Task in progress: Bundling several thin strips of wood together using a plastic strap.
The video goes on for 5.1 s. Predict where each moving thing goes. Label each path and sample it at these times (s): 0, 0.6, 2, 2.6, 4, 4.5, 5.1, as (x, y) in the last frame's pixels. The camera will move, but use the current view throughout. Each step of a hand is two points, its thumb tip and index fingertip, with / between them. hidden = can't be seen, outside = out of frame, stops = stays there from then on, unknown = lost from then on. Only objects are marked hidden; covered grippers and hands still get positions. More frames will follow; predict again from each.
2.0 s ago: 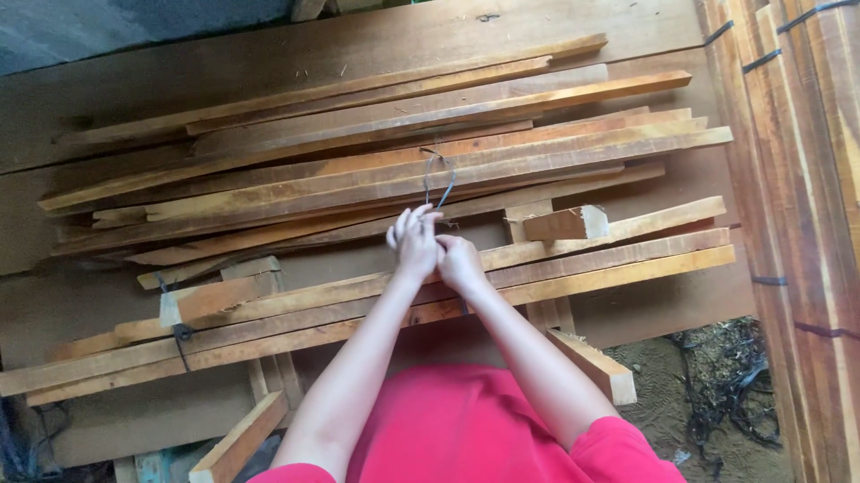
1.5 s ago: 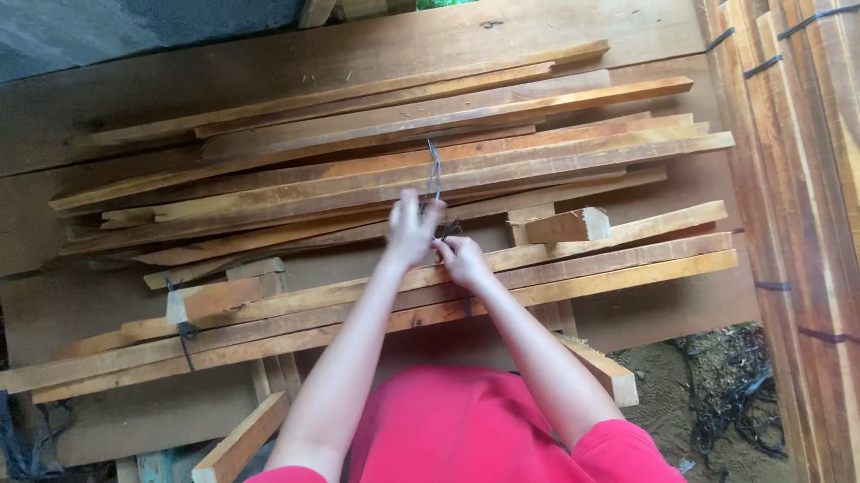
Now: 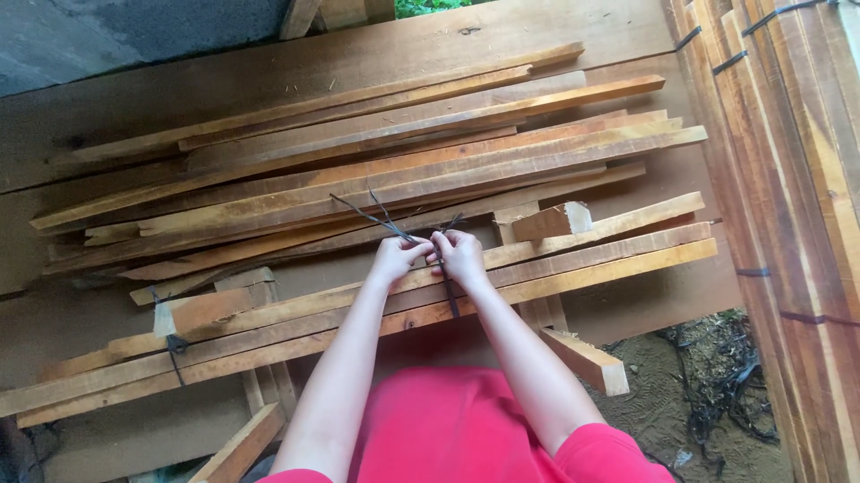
left hand: (429, 249)/(428, 244) (430, 246)/(431, 245) (432, 246)/(433, 243) (437, 248)/(432, 250) (436, 238)/(441, 250) (445, 258)/(438, 258) (438, 254)/(435, 259)
right hand: (436, 233)/(430, 246) (431, 254)/(429, 241) (441, 252)/(441, 257) (445, 294)/(450, 300) (434, 294)/(438, 302) stops

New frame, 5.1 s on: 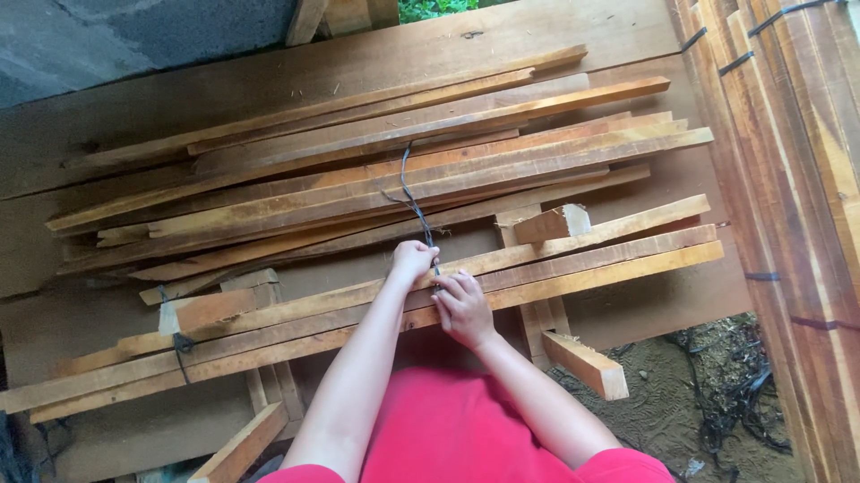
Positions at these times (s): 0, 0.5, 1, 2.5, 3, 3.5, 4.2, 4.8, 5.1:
left hand: (438, 254)/(435, 259) (443, 260)/(434, 269) (419, 226)/(434, 242) (436, 263)/(441, 258) (441, 270)/(444, 266) (447, 270)/(444, 265) (445, 264)/(442, 264) (447, 268)/(442, 267) (438, 257)/(438, 259)

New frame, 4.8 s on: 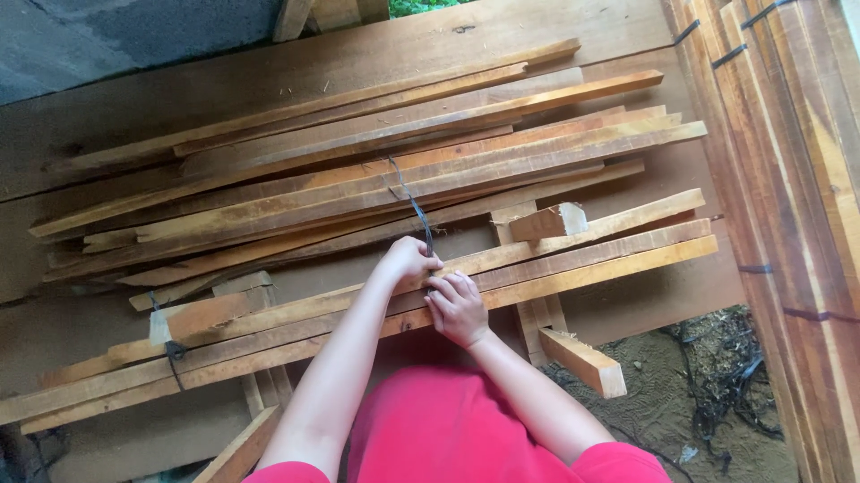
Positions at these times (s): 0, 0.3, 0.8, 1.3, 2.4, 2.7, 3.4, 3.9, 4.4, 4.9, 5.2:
left hand: (442, 267)/(437, 266) (433, 256)/(433, 258) (422, 246)/(422, 245) (425, 241)/(424, 241) (433, 252)/(433, 247) (434, 254)/(437, 245) (433, 244)/(434, 249) (423, 248)/(424, 244) (428, 252)/(425, 250) (422, 237)/(421, 241) (418, 236)/(418, 240)
right hand: (424, 296)/(430, 296) (425, 295)/(429, 296) (430, 292)/(432, 296) (433, 261)/(429, 273) (434, 241)/(431, 259) (434, 242)/(432, 259) (434, 245)/(430, 260) stops

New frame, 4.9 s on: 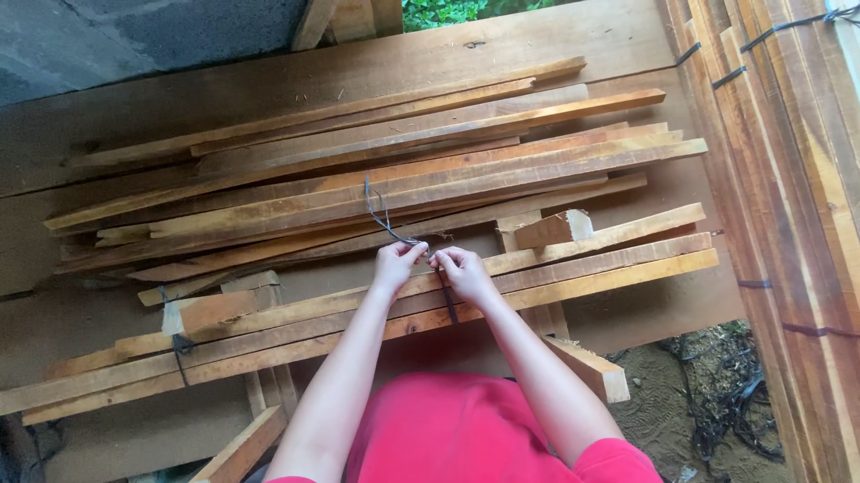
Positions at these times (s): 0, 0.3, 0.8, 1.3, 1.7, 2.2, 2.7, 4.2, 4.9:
left hand: (429, 245)/(427, 249) (425, 244)/(425, 248) (439, 272)/(443, 267) (444, 270)/(444, 264) (440, 259)/(437, 259) (437, 257)/(431, 262) (442, 260)/(439, 261) (437, 226)/(435, 227) (443, 211)/(443, 209)
right hand: (439, 257)/(435, 273) (438, 257)/(434, 272) (441, 247)/(438, 263) (444, 248)/(437, 261) (453, 260)/(446, 272) (450, 302)/(450, 311) (449, 274)/(446, 292) (438, 306)/(438, 312) (440, 276)/(438, 292)

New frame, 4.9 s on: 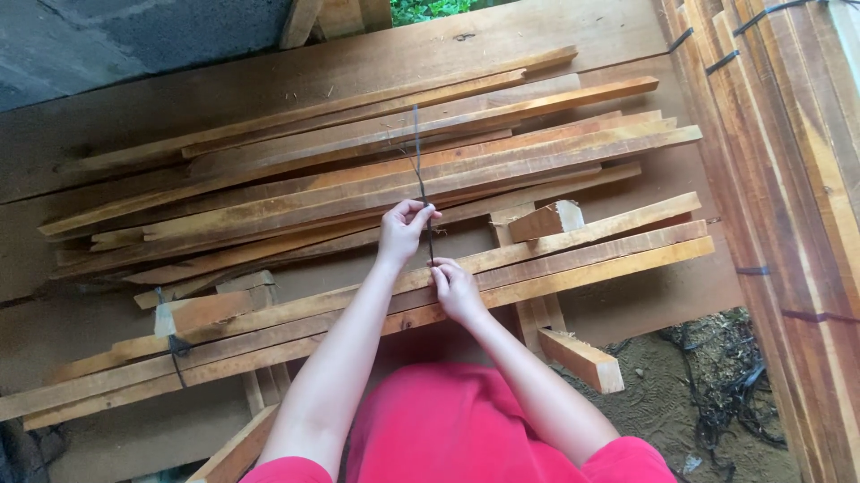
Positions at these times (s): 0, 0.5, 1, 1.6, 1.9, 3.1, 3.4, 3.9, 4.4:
black plastic strap: (430, 241) (427, 255) (432, 252) (433, 255) (434, 255) (437, 259) (435, 257) (437, 255) (432, 242)
left hand: (435, 206)/(435, 204) (443, 232)/(428, 256) (436, 267)/(436, 263) (437, 254)/(435, 257) (437, 253)/(436, 257) (438, 245)/(443, 250) (433, 250)/(435, 255) (434, 251)/(437, 257) (428, 215)/(429, 216)
right hand: (434, 271)/(433, 287) (437, 273)/(431, 286) (436, 270)/(431, 283) (441, 295)/(438, 309) (437, 295)/(440, 305) (438, 305)/(438, 313) (441, 302)/(442, 317) (443, 238)/(435, 256) (433, 249)/(431, 257)

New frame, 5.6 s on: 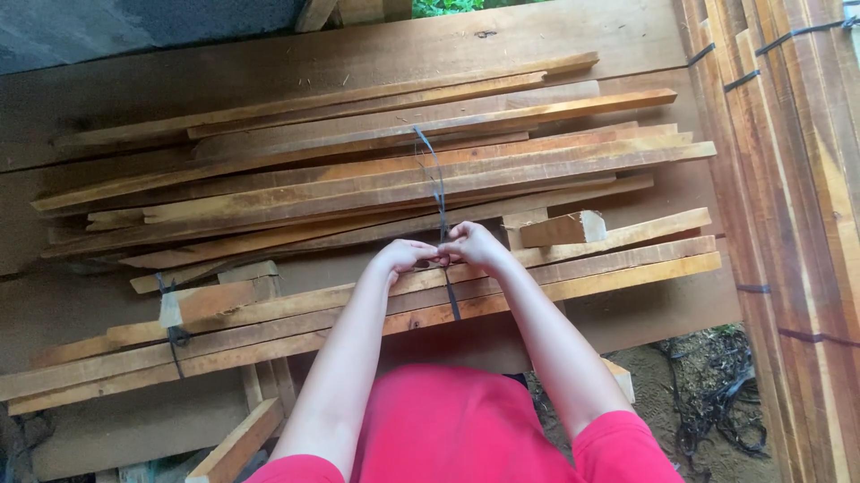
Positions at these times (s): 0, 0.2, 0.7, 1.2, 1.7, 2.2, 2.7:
right hand: (439, 252)/(448, 238) (442, 256)/(439, 248) (449, 254)/(450, 261) (445, 261)/(449, 256) (454, 254)/(460, 256) (471, 271)/(476, 275) (470, 257)/(462, 256)

